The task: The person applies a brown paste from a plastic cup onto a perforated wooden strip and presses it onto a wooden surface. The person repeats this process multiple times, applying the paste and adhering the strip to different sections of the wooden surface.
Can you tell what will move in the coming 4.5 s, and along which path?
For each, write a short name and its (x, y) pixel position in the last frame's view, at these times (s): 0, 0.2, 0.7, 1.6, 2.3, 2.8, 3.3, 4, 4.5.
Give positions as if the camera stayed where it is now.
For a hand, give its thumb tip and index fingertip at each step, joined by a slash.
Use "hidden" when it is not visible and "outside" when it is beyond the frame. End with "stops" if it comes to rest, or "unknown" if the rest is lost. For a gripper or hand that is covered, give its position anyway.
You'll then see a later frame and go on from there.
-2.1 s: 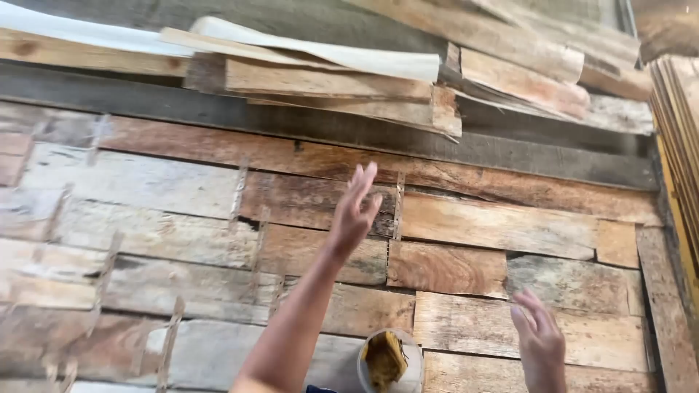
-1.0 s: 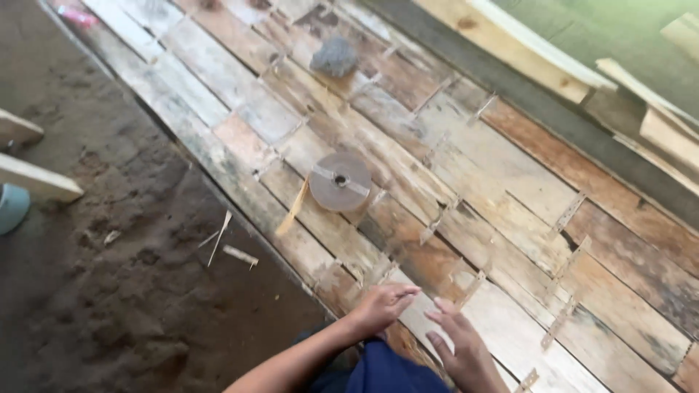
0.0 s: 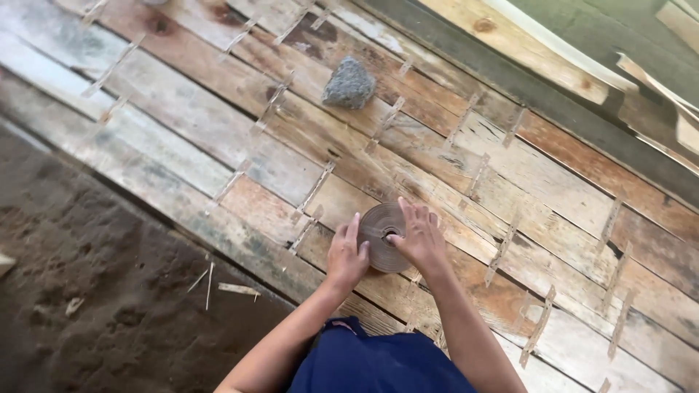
roll of brown perforated tape: (387, 236) (388, 241) (477, 294) outside (665, 333) (677, 329) (686, 357) outside outside
left hand: (367, 244)/(358, 214) (362, 229)/(362, 221) (451, 339)/(449, 295) outside (650, 329)/(646, 294) (688, 355)/(646, 289) (674, 367)/(662, 332) outside (688, 361)/(669, 317)
right hand: (387, 242)/(402, 201) (396, 243)/(408, 205) (466, 286)/(463, 271) outside outside outside outside outside outside

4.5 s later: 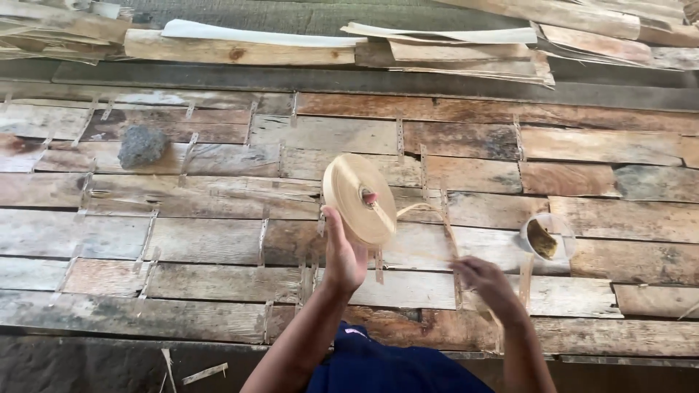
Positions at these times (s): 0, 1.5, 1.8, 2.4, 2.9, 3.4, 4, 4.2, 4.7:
roll of brown perforated tape: (360, 199) (379, 200) (372, 205) (368, 251) (369, 258) stops
clear plastic cup with brown paste: (546, 238) (546, 238) (546, 238) (546, 238) (546, 238) (546, 238) (546, 238) (546, 238) (620, 239)
long perforated brown strip: (464, 284) (496, 297) (496, 300) (567, 300) (609, 234) (543, 243) (543, 250) (555, 257) (596, 228)
left hand: (324, 203)/(344, 182) (371, 216)/(364, 186) (368, 220)/(370, 195) (401, 276)/(386, 244) (596, 266)/(596, 271) (538, 249)/(542, 261) (565, 247)/(574, 261) (606, 245)/(607, 276) (598, 245)/(600, 246)
right hand: (455, 264)/(447, 264) (386, 268)/(384, 261) (402, 271)/(399, 271) (658, 253)/(654, 246) (657, 205)/(637, 200) (605, 212)/(618, 201) (544, 266)/(529, 240) (540, 265)/(531, 240) (594, 254)/(602, 230)

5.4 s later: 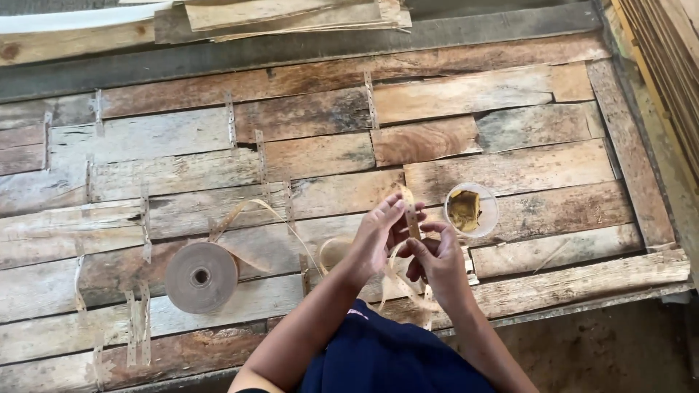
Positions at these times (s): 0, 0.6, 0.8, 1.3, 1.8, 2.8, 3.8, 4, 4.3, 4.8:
long perforated brown strip: (413, 227) (385, 195) (379, 174) (376, 170) (376, 168) (377, 175) (380, 180) (380, 181) (379, 181) (413, 193)
left hand: (399, 204)/(407, 193) (371, 148)/(370, 146) (368, 131)/(368, 131) (366, 130)/(361, 128) (367, 130)/(369, 123) (376, 150)/(372, 119) (384, 169)/(376, 134) (386, 179)/(376, 134) stops
right hand: (411, 240)/(421, 228) (393, 230)/(393, 237) (388, 209)/(388, 216) (379, 196)/(378, 200) (381, 192)/(378, 199) (379, 191)/(378, 199) (379, 187)/(379, 195) (379, 186)/(379, 193) (378, 185)/(375, 193) (406, 139)/(406, 143)

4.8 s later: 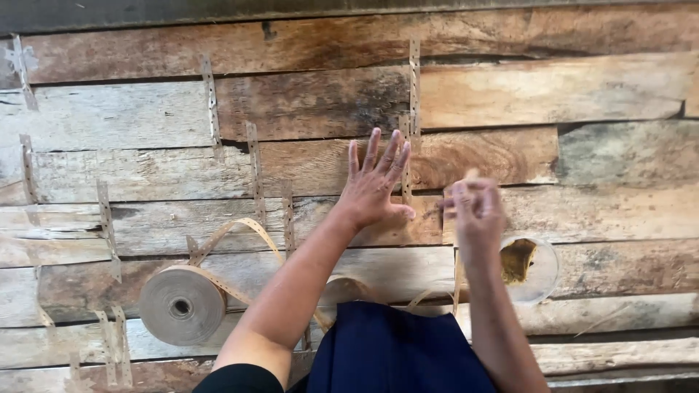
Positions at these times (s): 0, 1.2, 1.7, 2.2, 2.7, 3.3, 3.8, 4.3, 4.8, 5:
long perforated brown strip: (457, 267) (420, 149) (393, 169) (382, 182) (381, 176) (396, 181) outside (641, 320) (529, 279) (550, 262)
left hand: (413, 211)/(410, 146) (374, 185)/(368, 145) (375, 188)/(367, 145) (379, 192)/(374, 150) (380, 194)/(370, 147) (375, 184)/(368, 143) (474, 282)/(478, 248) (529, 354)/(526, 368) (509, 295)/(510, 319) (505, 296)/(507, 308)
right hand: (460, 186)/(457, 185) (458, 37)/(454, 16) (393, 54)/(389, 33) (385, 117)/(394, 108) (395, 114)/(396, 85) (440, 30)/outside outside outside (673, 243)/(697, 228) (510, 313)/(508, 277)

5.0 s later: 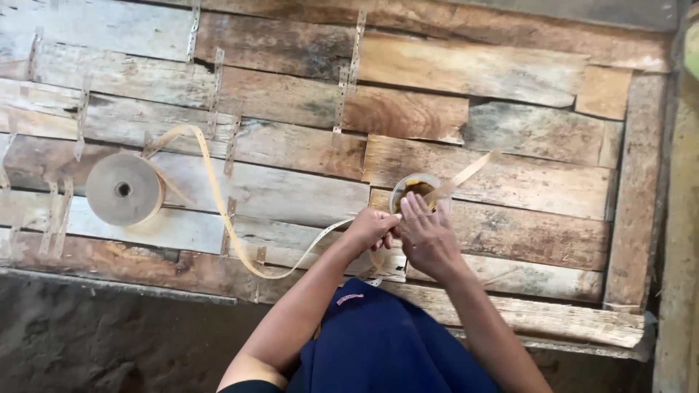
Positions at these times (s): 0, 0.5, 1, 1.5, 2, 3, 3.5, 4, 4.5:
clear plastic cup with brown paste: (419, 195) (419, 195) (497, 213) stops
long perforated brown strip: (437, 193) (393, 223) (364, 225) (356, 241) (354, 194) (365, 163) (363, 163) (363, 171) (364, 176)
left hand: (398, 222)/(399, 234) (383, 241)/(387, 270) (356, 246)/(374, 229) (295, 272)/(309, 257) (347, 162)/(357, 163) (372, 121)/(365, 120) (367, 126)/(372, 118) (370, 144)/(376, 123) (371, 153)/(377, 126)
right hand: (401, 239)/(400, 200) (402, 228)/(401, 199) (457, 221)/(478, 194) (460, 150)/(470, 126) (351, 217)/(356, 199) (362, 180)/(359, 186) (363, 179)/(359, 186) (360, 182)/(357, 187) (358, 184)/(354, 198)

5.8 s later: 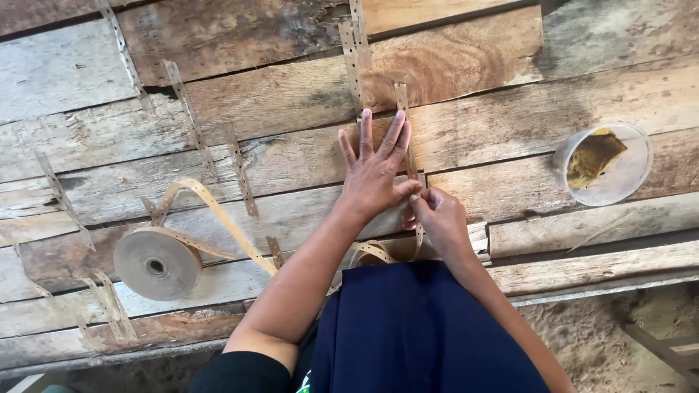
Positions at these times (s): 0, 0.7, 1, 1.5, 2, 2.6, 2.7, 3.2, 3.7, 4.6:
long perforated brown strip: (416, 196) (384, 248) (371, 253) (406, 167) (403, 175) (398, 231) (424, 227) (435, 249) (438, 234) (405, 232)
left hand: (421, 190)/(409, 125) (414, 189)/(408, 125) (416, 191)/(396, 122) (419, 185)/(402, 120) (414, 176)/(395, 121) (381, 188)/(399, 119) (395, 137)/(389, 85) (456, 93)/(446, 49) (461, 159)/(460, 118) (472, 129)/(463, 82)
right hand: (409, 197)/(410, 206) (413, 182)/(422, 187) (400, 123)/(449, 112) (393, 80)/(446, 48) (394, 128)/(449, 77) (410, 199)/(446, 155) (467, 180)/(483, 171) (538, 250)/(537, 252) (516, 238)/(517, 238) (528, 235)/(498, 215)

